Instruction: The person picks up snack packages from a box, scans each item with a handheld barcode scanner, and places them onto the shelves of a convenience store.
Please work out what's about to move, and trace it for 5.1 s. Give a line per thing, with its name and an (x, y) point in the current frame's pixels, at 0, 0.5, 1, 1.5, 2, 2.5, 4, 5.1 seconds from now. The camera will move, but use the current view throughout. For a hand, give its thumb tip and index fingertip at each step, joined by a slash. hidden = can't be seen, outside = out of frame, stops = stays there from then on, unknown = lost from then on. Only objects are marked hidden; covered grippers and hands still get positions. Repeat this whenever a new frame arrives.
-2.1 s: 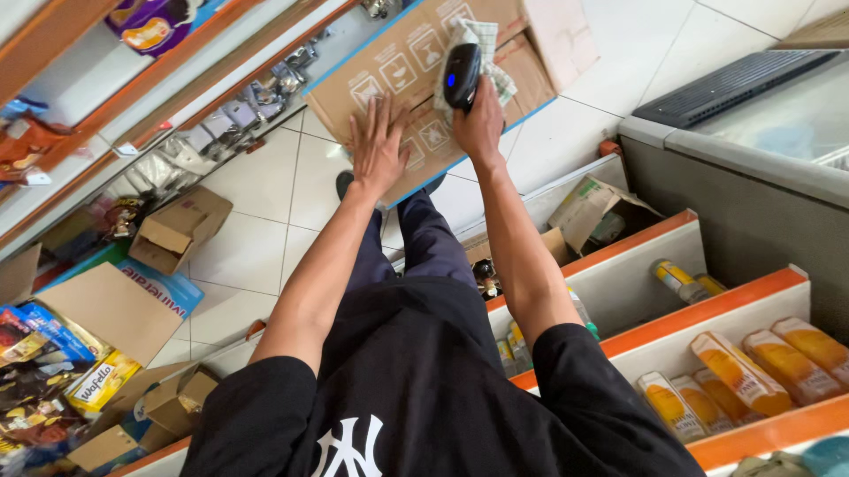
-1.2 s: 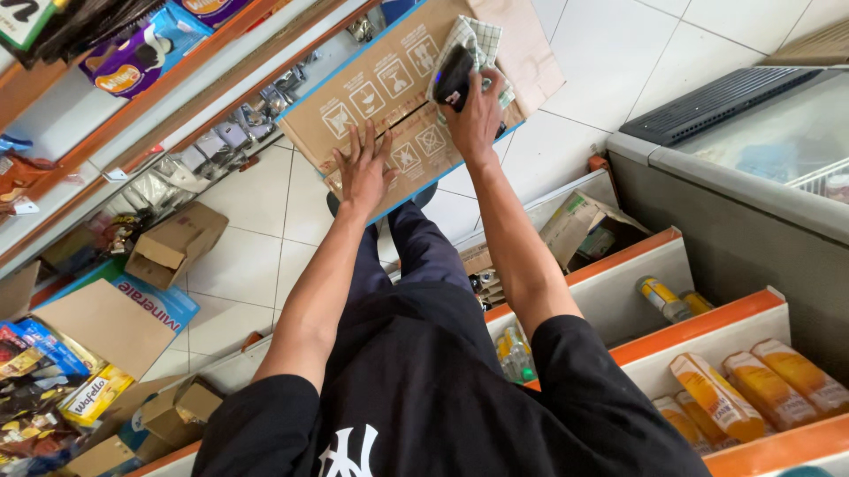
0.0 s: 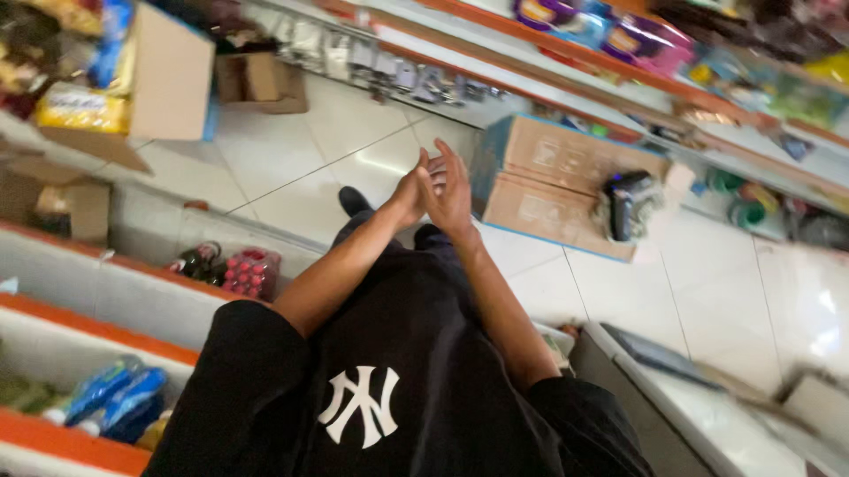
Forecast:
left hand: (422, 150)/(453, 160) (241, 160)/(261, 150) (90, 171)/(101, 164) (63, 142)/(78, 144) (57, 138)/(74, 145) (19, 90)/outside (8, 86)/outside outside
right hand: (422, 173)/(437, 149) (301, 139)/(304, 133) (121, 102)/(129, 100) (19, 104)/(17, 86) outside (74, 72)/(75, 68) (137, 91)/(153, 92) (51, 55)/(65, 46)

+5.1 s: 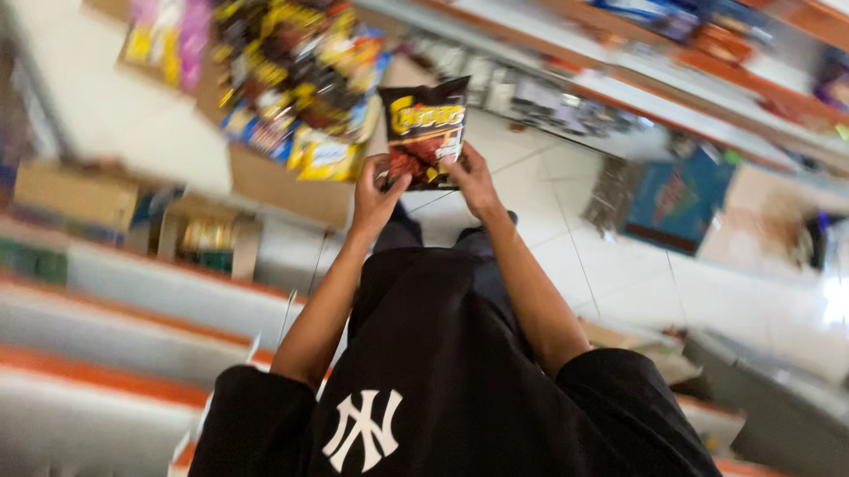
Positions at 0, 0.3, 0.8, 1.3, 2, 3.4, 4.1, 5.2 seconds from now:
black handheld barcode scanner: (816, 238) (816, 238) (816, 238) (816, 238) (821, 231) outside outside outside
dark brown Chitato chip bag: (424, 135) (618, 182) (789, 280) (830, 259) (837, 253) outside outside outside
left hand: (407, 176)/(393, 159) (575, 191)/(572, 172) (725, 261)/(725, 214) (774, 259)/(768, 230) (798, 252)/(783, 239) outside outside/(836, 267) outside
right hand: (451, 152)/(444, 139) (597, 196)/(596, 184) (732, 277)/(732, 271) (773, 279)/(786, 267) (788, 248)/(822, 240) outside outside outside

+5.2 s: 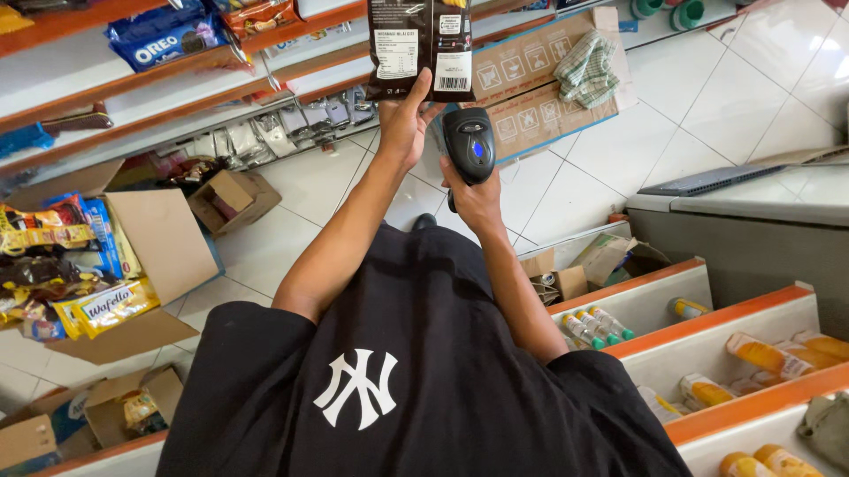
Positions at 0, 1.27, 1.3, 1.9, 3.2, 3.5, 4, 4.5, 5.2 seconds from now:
black handheld barcode scanner: (468, 146) (60, 21) (8, 11) hidden hidden hidden outside (42, 242) (67, 242)
dark brown Chitato chip bag: (421, 46) (11, 81) outside hidden hidden hidden hidden hidden hidden
dark brown Chitato chip bag: hidden hidden hidden hidden hidden hidden hidden (90, 254) (108, 230)
left hand: (426, 77)/(423, 64) (28, 154)/outside outside unknown
right hand: (443, 161)/(448, 166) (157, 66)/(160, 9) (121, 60)/outside unknown

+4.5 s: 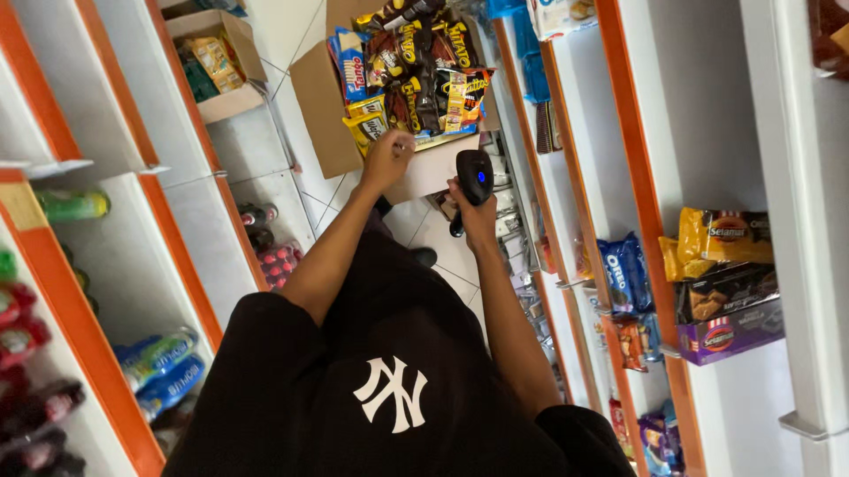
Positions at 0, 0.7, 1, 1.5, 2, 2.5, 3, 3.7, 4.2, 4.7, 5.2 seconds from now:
black handheld barcode scanner: (474, 179) (455, 164) (474, 154) (505, 142) (525, 157) (535, 168) (534, 170) (527, 144) (519, 135) (509, 119) (481, 102)
dark brown Chitato chip bag: (418, 99) (433, 99) (433, 99) (460, 102) (507, 63) (533, 74) (527, 63) (533, 30) (524, 31) outside outside
left hand: (411, 146)/(409, 142) (416, 139)/(434, 116) (429, 120)/(436, 86) (456, 66)/(468, 54) (476, 71)/(500, 59) (479, 60)/(499, 56) (477, 61)/(480, 29) (485, 62)/(494, 56) (476, 63)/(488, 60) outside/(516, 4) outside/(517, 2)
right hand: (451, 189)/(454, 182) (435, 160)/(438, 160) (453, 152)/(461, 150) (476, 128)/(494, 126) (491, 145)/(519, 145) (502, 132)/(538, 140) (500, 130)/(530, 139) (495, 114)/(523, 122) (491, 109)/(516, 111) (481, 99)/(491, 101) (451, 88)/(451, 98)

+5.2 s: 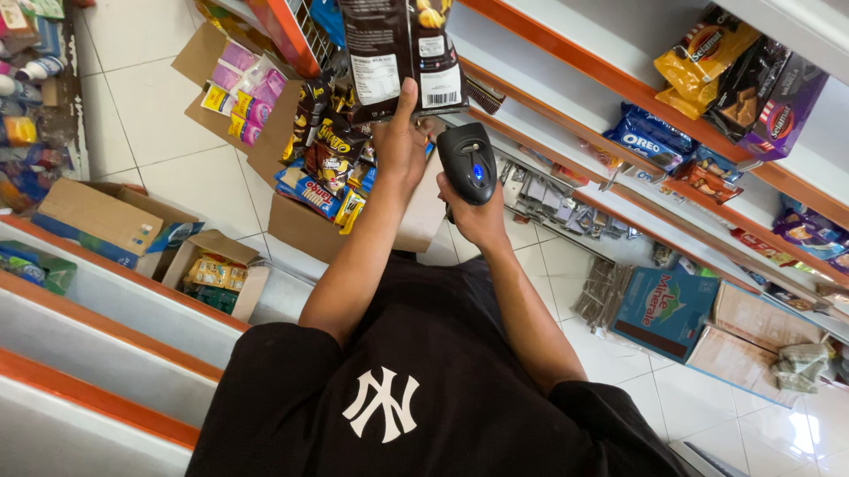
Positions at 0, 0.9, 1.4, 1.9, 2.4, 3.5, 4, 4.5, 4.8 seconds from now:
black handheld barcode scanner: (467, 163) (723, 4) hidden hidden hidden outside (403, 152) (401, 193) (399, 196)
dark brown Chitato chip bag: (402, 53) outside hidden hidden hidden hidden hidden hidden hidden
left hand: (409, 86)/(410, 75) (500, 123)/outside unknown
right hand: (440, 179)/(445, 183) (607, 24)/outside unknown

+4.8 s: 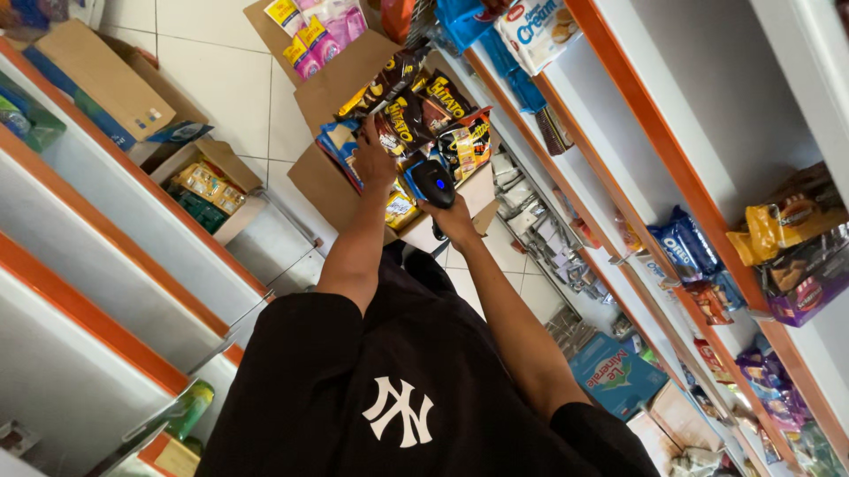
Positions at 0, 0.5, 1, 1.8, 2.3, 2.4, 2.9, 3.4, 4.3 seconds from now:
black handheld barcode scanner: (432, 184) (443, 171) (504, 159) (577, 202) (586, 217) (590, 217) (606, 209) (603, 220) (701, 214)
dark brown Chitato chip bag: (402, 123) (400, 126) (475, 158) (631, 190) (670, 211) (675, 210) (723, 222) (771, 182) outside
left hand: (394, 158)/(367, 115) (377, 149)/(371, 136) (416, 162)/(427, 156) (503, 164)/(520, 131) (516, 170)/(508, 110) (512, 160)/(489, 102) (530, 154)/(533, 138) (560, 119)/(565, 107) (641, 165)/(654, 110)
right hand: (420, 204)/(427, 200) (426, 189)/(432, 182) (476, 166)/(486, 156) (532, 198)/(557, 192) (545, 208)/(572, 204) (550, 206)/(575, 204) (564, 201)/(588, 191) (570, 223)/(573, 219) (655, 205)/(685, 186)

